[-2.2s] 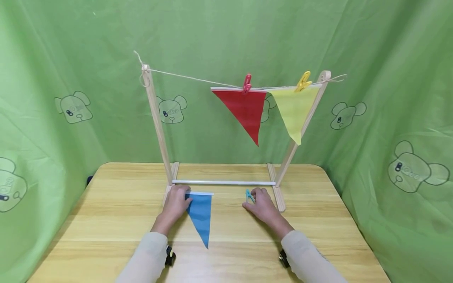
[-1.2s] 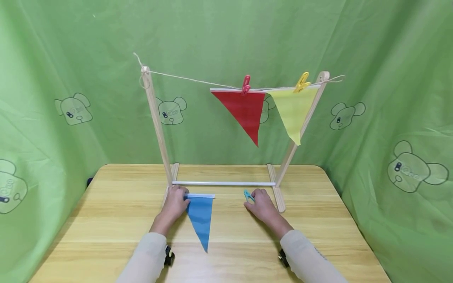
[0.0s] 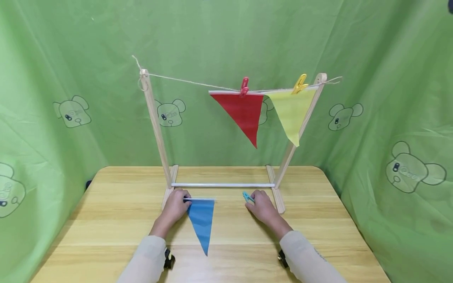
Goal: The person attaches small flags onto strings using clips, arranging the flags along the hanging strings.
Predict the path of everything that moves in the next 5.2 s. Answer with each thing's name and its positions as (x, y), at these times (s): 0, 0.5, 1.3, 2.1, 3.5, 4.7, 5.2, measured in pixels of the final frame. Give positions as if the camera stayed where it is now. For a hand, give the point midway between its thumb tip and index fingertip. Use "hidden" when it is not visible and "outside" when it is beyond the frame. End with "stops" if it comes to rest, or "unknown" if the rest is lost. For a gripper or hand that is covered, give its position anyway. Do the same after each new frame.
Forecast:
blue triangular flag: (202, 219) (203, 219) (203, 216) (203, 215) (202, 210) (202, 202) (203, 198)
light blue clothespin: (248, 197) (248, 198) (248, 198) (249, 199) (251, 194) (254, 183) (254, 180)
left hand: (202, 200) (204, 199) (204, 197) (204, 196) (206, 190) (206, 184) (207, 181)
right hand: (260, 201) (260, 201) (260, 201) (262, 201) (264, 195) (266, 184) (266, 182)

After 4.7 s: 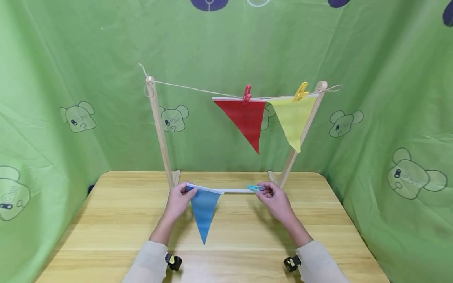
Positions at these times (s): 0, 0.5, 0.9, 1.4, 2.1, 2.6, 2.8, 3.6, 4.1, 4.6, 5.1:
blue triangular flag: (204, 208) (205, 203) (206, 198) (207, 190) (205, 186) (204, 182) (204, 179) (201, 170) (200, 165) (199, 161) (200, 158)
light blue clothespin: (256, 189) (256, 186) (256, 182) (256, 176) (255, 170) (255, 164) (254, 161) (251, 153) (251, 147) (249, 142) (247, 137)
left hand: (208, 189) (209, 186) (210, 182) (209, 176) (207, 172) (207, 167) (206, 165) (201, 154) (199, 150) (197, 145) (198, 141)
right hand: (268, 190) (268, 187) (269, 183) (269, 177) (269, 171) (268, 165) (268, 162) (267, 153) (266, 148) (264, 143) (261, 138)

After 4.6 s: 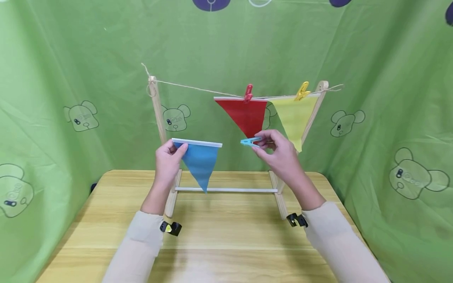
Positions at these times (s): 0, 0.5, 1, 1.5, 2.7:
blue triangular flag: (200, 160) (202, 157) (199, 153) (198, 146) (198, 137)
light blue clothespin: (251, 141) (248, 137) (247, 130) (244, 124) (237, 108)
left hand: (199, 144) (199, 140) (196, 134) (193, 128) (194, 117)
right hand: (265, 143) (263, 137) (261, 131) (260, 125) (252, 109)

